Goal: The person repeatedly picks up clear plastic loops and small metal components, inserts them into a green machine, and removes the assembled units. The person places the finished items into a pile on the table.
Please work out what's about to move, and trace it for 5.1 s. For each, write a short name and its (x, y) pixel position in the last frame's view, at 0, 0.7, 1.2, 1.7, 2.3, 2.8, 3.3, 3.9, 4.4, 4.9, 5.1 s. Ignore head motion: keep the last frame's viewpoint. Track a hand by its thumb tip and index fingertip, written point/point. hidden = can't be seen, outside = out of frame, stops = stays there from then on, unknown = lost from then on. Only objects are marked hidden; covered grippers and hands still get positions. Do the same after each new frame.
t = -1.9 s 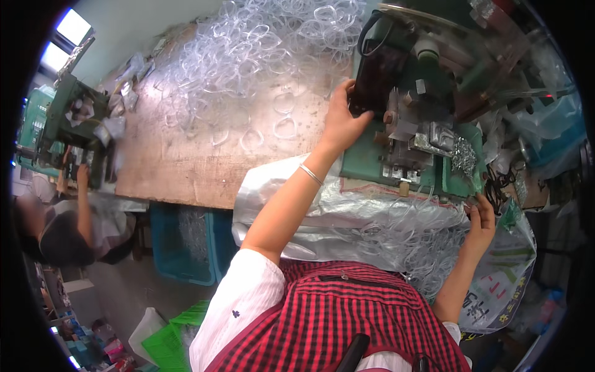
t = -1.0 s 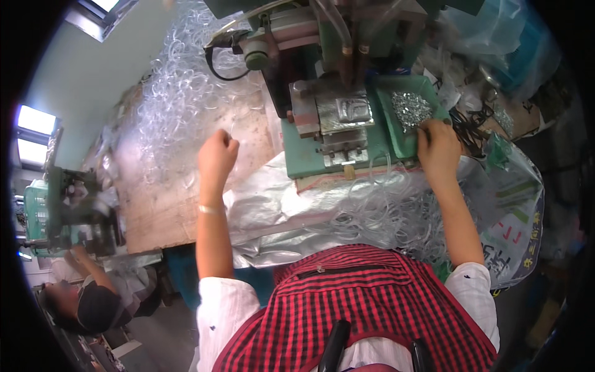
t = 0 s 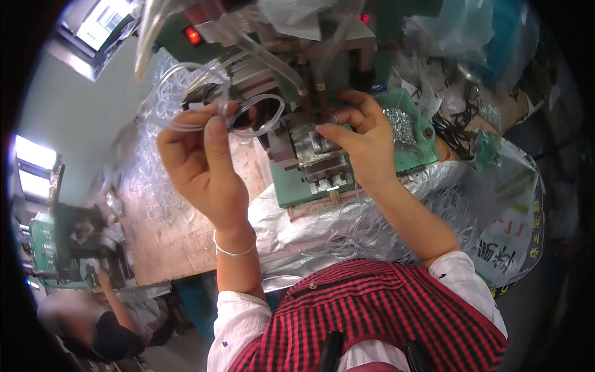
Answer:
clear plastic eyeglass frame: (226, 108) (224, 100) (231, 108) (337, 176) (348, 174) (342, 177) (342, 177) (342, 177) hidden hidden hidden
clear plastic eyeglass frame: hidden hidden hidden hidden hidden (169, 198) (104, 265) (209, 180) (230, 121) (298, 231) (217, 128)
left hand: (216, 121)/(201, 120) (207, 116)/(201, 109) (225, 121)/(211, 119) (318, 194)/(320, 197) (339, 189)/(342, 185) (205, 192)/(198, 195) (100, 259)/(105, 259) (207, 173)/(206, 174) (222, 135)/(211, 132) (313, 244)/(309, 233) (198, 155)/(189, 143)
right hand: (322, 130)/(335, 96) (324, 128)/(337, 95) (324, 129)/(339, 91) (358, 136)/(354, 101) (401, 150)/(403, 142) (411, 128)/(412, 121) (415, 124)/(413, 116) (339, 125)/(344, 94) (336, 126)/(338, 102) (339, 125)/(338, 113) (325, 129)/(332, 103)

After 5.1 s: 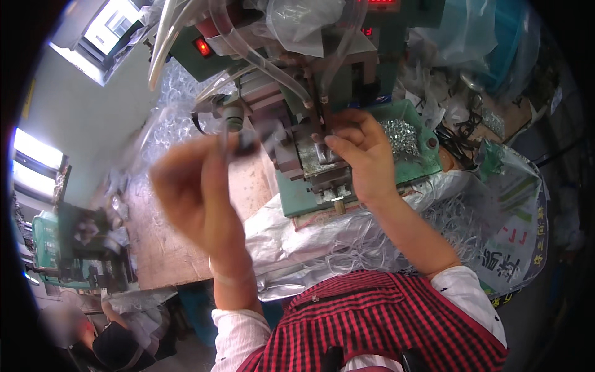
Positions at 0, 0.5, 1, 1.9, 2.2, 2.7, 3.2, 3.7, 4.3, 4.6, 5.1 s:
clear plastic eyeglass frame: (226, 139) (333, 185) (359, 182) (353, 187) (353, 187) (353, 187) hidden hidden hidden hidden hidden
clear plastic eyeglass frame: hidden hidden hidden (200, 172) (217, 188) (233, 182) (236, 109) (354, 183) (347, 192) stops
left hand: (207, 164)/(198, 153) (318, 195)/(317, 201) (347, 192)/(347, 193) (212, 183)/(206, 185) (226, 187)/(222, 193) (227, 186)/(237, 181) (244, 119)/(240, 102) (345, 173)/(372, 186) (263, 229)/(256, 214) (221, 205)/(224, 196) (237, 181)/(237, 182)
right hand: (329, 141)/(336, 115) (377, 150)/(363, 119) (411, 156)/(410, 149) (403, 140)/(403, 133) (435, 168)/(434, 160) (339, 140)/(345, 110) (333, 136)/(336, 100) (412, 126)/(415, 103) (424, 154)/(425, 150) (405, 128)/(402, 120) (415, 126)/(416, 120)

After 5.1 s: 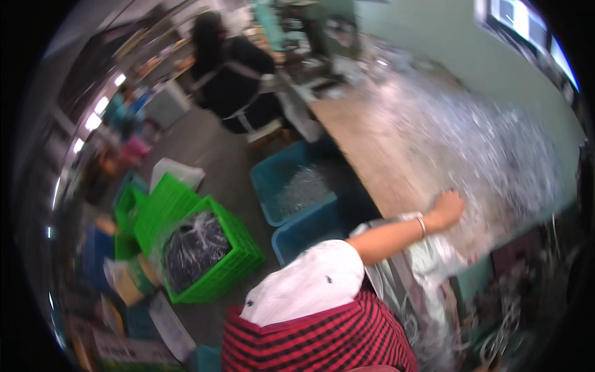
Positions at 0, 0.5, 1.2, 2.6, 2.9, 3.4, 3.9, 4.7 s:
clear plastic eyeglass frame: (457, 191) (481, 221) (556, 253) (500, 332) (500, 329) (500, 329) (500, 329) hidden
clear plastic eyeglass frame: hidden hidden hidden (464, 220) (464, 220) (464, 220) (463, 210) (548, 247)
left hand: (453, 204)/(451, 204) (478, 215)/(479, 213) (549, 246)/(552, 238) (489, 320)/(494, 328) (473, 286)/(483, 286) (489, 263)/(493, 235) (466, 223)/(468, 222) (539, 249)/(543, 240)
right hand: (499, 349)/(502, 348) (518, 307)/(532, 301) (521, 299)/(538, 295) (483, 353)/(490, 352) (483, 349)/(489, 347) (500, 350)/(505, 347) (488, 353)/(491, 352) (514, 309)/(533, 300)

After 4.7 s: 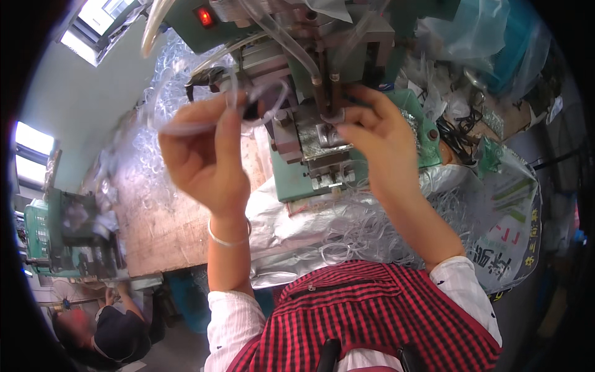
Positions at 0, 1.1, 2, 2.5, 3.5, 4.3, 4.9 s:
clear plastic eyeglass frame: (234, 100) (352, 173) (352, 173) (352, 173) hidden hidden hidden
clear plastic eyeglass frame: hidden hidden (209, 162) (227, 137) (223, 143) (233, 102) (363, 173)
left hand: (233, 121)/(214, 120) (213, 181)/(207, 173) (216, 157)/(218, 157) (206, 139)/(194, 132) (195, 165)/(180, 140) (227, 111)/(214, 106) (343, 188)/(346, 187)
right hand: (340, 138)/(345, 96) (419, 137)/(419, 131) (393, 143)/(396, 116) (333, 124)/(343, 87) (341, 118)/(351, 90) (329, 125)/(348, 89) (390, 147)/(386, 130)

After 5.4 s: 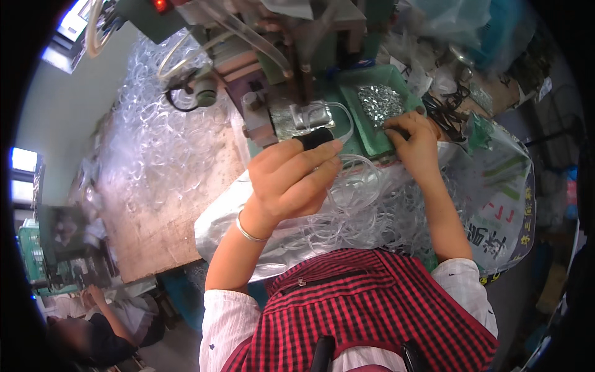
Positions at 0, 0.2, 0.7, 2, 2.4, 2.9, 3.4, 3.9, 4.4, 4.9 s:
clear plastic eyeglass frame: (342, 151) (369, 145) (361, 143) hidden hidden hidden hidden hidden hidden hidden
clear plastic eyeglass frame: hidden hidden (177, 160) (199, 76) (215, 100) (350, 153) (340, 156) stops
clear plastic eyeglass frame: hidden hidden hidden hidden hidden hidden hidden (192, 151) (170, 143) (197, 146)
left hand: (329, 165)/(335, 162) (325, 184)/(329, 174) (183, 166)/(184, 155) (194, 96)/(174, 91) (211, 123)/(204, 117) (331, 162)/(335, 164) (327, 197)/(331, 179) (195, 162)/(193, 156) (178, 143)/(179, 144) (190, 145)/(186, 140)
right hand: (395, 133)/(394, 126) (395, 125)/(395, 121) (380, 103)/(376, 96) (314, 103)/(325, 62) (327, 112)/(316, 91) (415, 88)/(419, 73) (392, 113)/(393, 110) (396, 126)/(396, 119) (408, 124)/(407, 115) (319, 97)/(327, 67)

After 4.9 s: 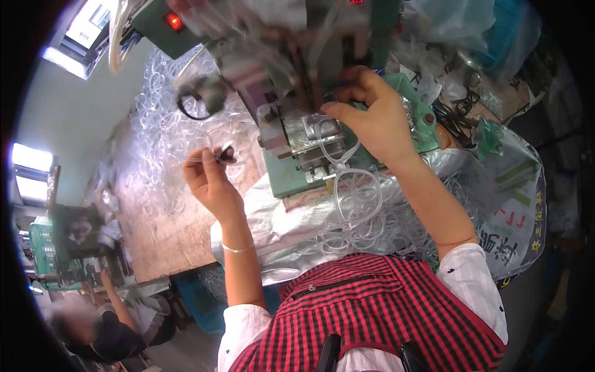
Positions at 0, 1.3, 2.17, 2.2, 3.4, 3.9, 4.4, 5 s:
clear plastic eyeglass frame: (212, 156) (351, 162) (341, 171) (341, 171) (341, 171) hidden hidden hidden
clear plastic eyeglass frame: hidden hidden (175, 187) (171, 185) (217, 124) (252, 149) (357, 163) (378, 157)
left hand: (205, 154)/(201, 150) (341, 171)/(343, 173) (172, 183)/(175, 192) (172, 184)/(173, 194) (190, 144)/(177, 140) (236, 151)/(228, 155) (338, 174)/(342, 175) (214, 203)/(201, 196)
right hand: (327, 108)/(334, 79) (421, 96)/(428, 77) (386, 100)/(383, 92) (385, 102)/(383, 94) (323, 113)/(329, 77) (358, 132)/(351, 90) (414, 127)/(413, 117) (407, 125)/(410, 120)

